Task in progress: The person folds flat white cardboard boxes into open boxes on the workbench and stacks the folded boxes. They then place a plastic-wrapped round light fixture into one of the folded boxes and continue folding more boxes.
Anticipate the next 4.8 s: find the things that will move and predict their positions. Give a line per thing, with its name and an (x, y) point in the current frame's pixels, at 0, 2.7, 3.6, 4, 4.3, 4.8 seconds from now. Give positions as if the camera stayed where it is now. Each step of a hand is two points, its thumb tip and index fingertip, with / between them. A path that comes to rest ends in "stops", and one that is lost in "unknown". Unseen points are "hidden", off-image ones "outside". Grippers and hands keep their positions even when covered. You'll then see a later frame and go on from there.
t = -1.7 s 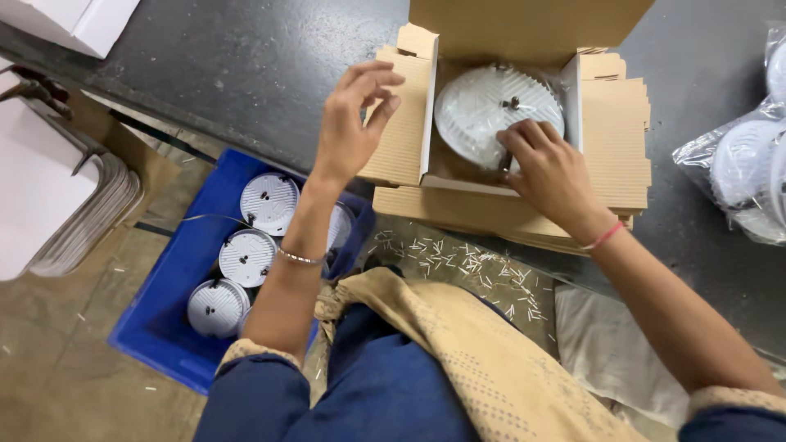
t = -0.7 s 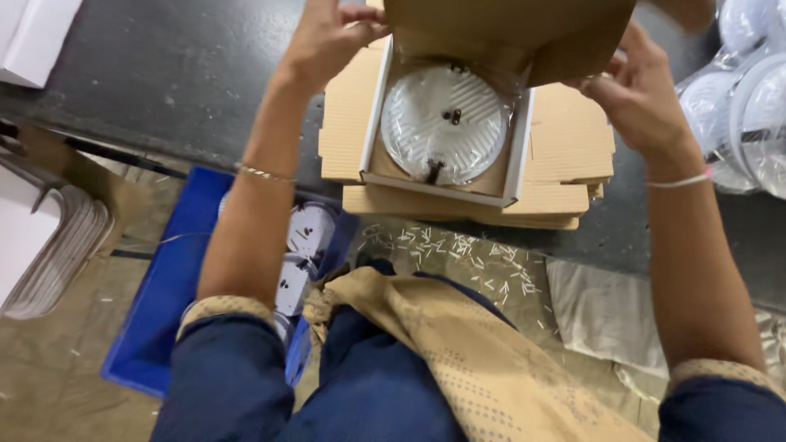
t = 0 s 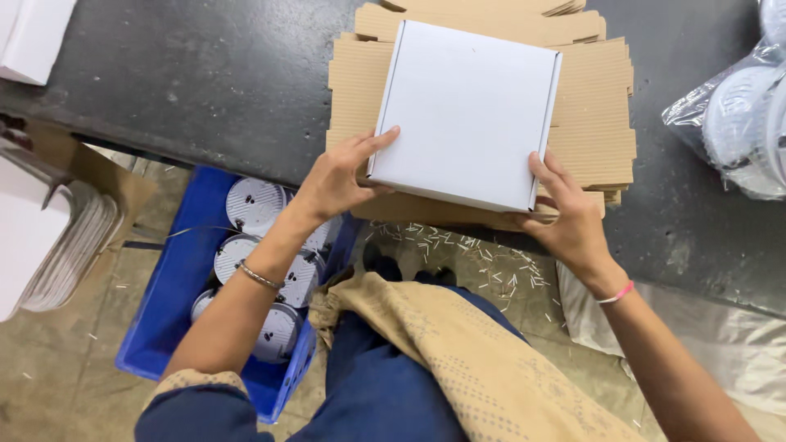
white cardboard box: (467, 117) hidden (469, 106) (204, 56) outside outside
left hand: (391, 191)/(399, 124) (383, 46)/(381, 43) (394, 153)/(395, 142) (120, 112)/(153, 98) outside outside

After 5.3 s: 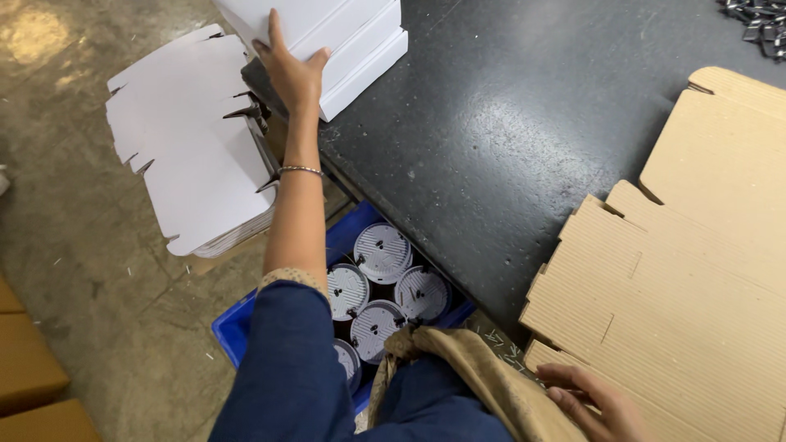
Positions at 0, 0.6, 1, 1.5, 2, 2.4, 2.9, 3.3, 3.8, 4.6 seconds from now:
white cardboard box: (688, 270) (688, 270) (618, 294) (644, 276) (644, 278) (642, 282) (625, 282) (618, 288) (630, 281) (625, 299)
left hand: (332, 44)/outside (439, 170)/(419, 134) (546, 336)/(524, 294) (547, 360)/(527, 320) (622, 398)/(631, 366) (687, 402)/(666, 356) (682, 271)/(681, 241) (708, 288)/(694, 270) (656, 232)/(663, 246) outside/(641, 414)
right hand: (551, 387)/(542, 368) outside outside outside outside outside/(758, 406) outside outside outside outside

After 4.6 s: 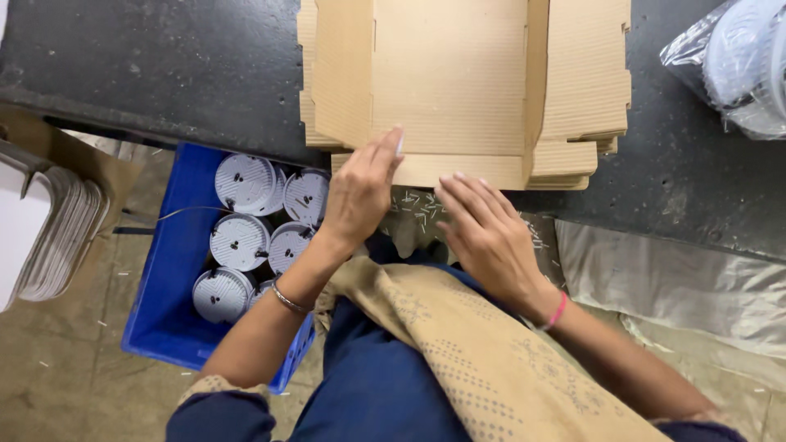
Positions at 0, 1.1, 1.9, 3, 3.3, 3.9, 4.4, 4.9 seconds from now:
white cardboard box: (448, 80) (456, 71) (477, 71) (504, 24) (505, 22) (473, 49) (453, 35) (454, 31)
left hand: (399, 159)/(396, 127) outside (408, 42)/outside (470, 104)/(456, 81) (460, 97)/(450, 89) (402, 103)/(411, 106) (493, 163)/(452, 113) (479, 143)/(466, 134)
right hand: (447, 223)/(447, 186) (470, 161)/(451, 149) (452, 169)/(429, 147) (488, 114)/(503, 105) (490, 118)/(504, 101) (581, 70)/(567, 66) (577, 82)/(549, 58) (602, 82)/(525, 71)

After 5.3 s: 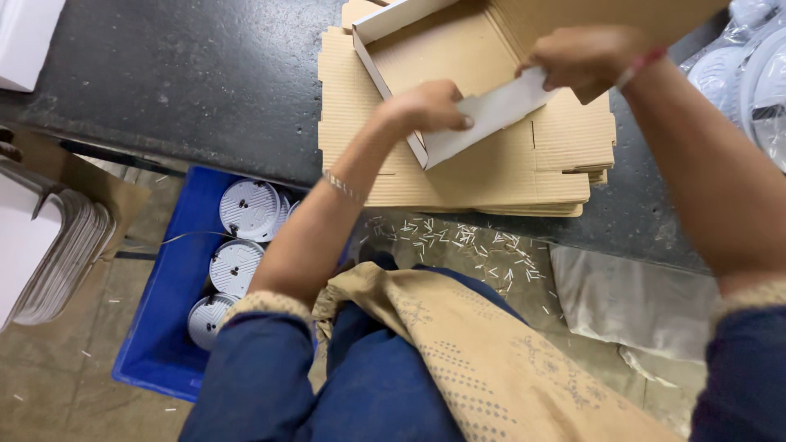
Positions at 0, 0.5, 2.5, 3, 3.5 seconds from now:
white cardboard box: (454, 68) (457, 72) (466, 95) stops
plastic-wrapped round light fixture: hidden hidden (683, 55) (457, 113) (457, 113)
left hand: (466, 125)/(456, 116) (483, 145)/(471, 136) (351, 143)/(351, 130) (356, 2)/outside outside
right hand: (558, 88)/(523, 80) (512, 143)/(502, 111) (730, 55)/(745, 43) (584, 12)/(604, 5) outside

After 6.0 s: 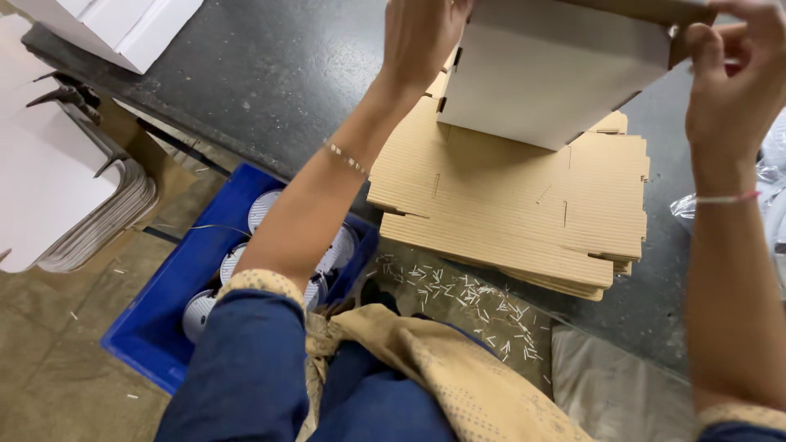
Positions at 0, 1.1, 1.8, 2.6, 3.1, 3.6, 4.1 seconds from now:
white cardboard box: (553, 71) hidden (386, 101) outside outside hidden hidden
small white cardboard scrap: hidden (352, 243) (352, 243) (352, 243) (352, 243) (352, 243) (321, 247)
left hand: outside/(455, 2) (466, 166)/(477, 158) (313, 137)/(321, 131) outside outside (231, 112)/(229, 50) (317, 244)/(334, 246)

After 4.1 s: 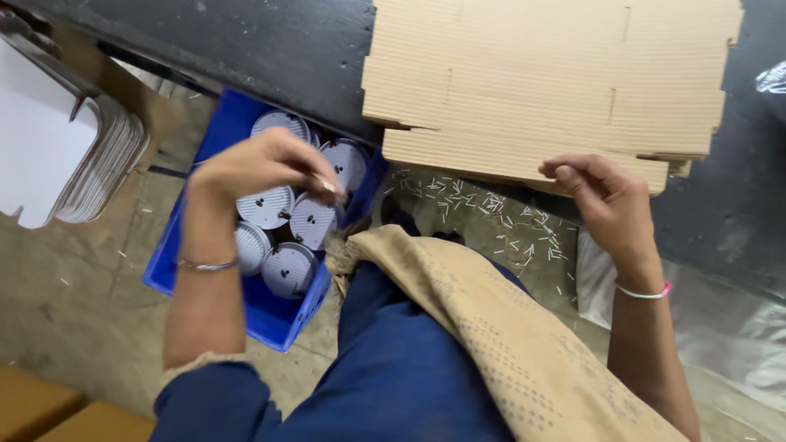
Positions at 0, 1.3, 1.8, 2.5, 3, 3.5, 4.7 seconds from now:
white cardboard box: (540, 74) (533, 68) (531, 75) (520, 59) (516, 75) (515, 85) (540, 48)
left hand: (322, 182)/(340, 182) (415, 107)/(418, 99) (521, 152)/(502, 104) outside outside unknown
right hand: (560, 168)/(550, 161) (664, 137)/(665, 122) (542, 122)/(559, 100) (598, 28)/(623, 5) outside (731, 12)/(688, 34) (551, 152)/(537, 137)

